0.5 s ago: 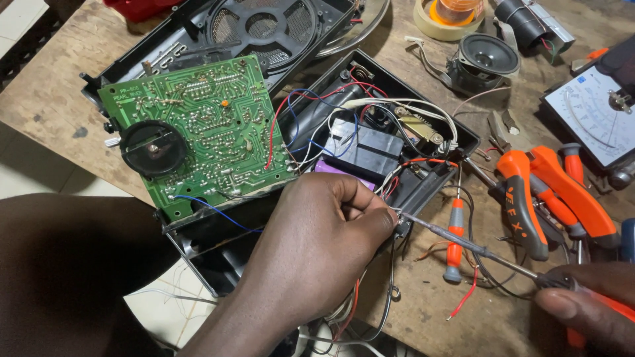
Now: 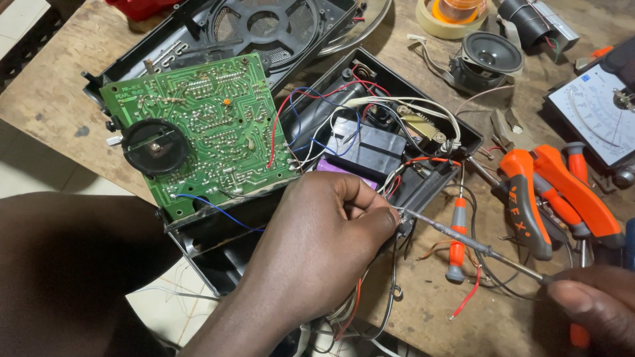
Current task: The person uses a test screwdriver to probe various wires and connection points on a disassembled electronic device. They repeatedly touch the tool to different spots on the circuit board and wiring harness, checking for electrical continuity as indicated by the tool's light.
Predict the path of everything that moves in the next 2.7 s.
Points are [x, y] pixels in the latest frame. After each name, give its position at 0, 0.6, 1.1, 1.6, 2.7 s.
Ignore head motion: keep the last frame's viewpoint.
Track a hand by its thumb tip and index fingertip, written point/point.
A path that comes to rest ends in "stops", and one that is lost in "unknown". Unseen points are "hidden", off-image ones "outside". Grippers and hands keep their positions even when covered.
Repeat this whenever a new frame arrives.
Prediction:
right hand: [554, 279]/[557, 349] [554, 280]/outside [552, 278]/[561, 355] [546, 281]/outside [561, 283]/outside

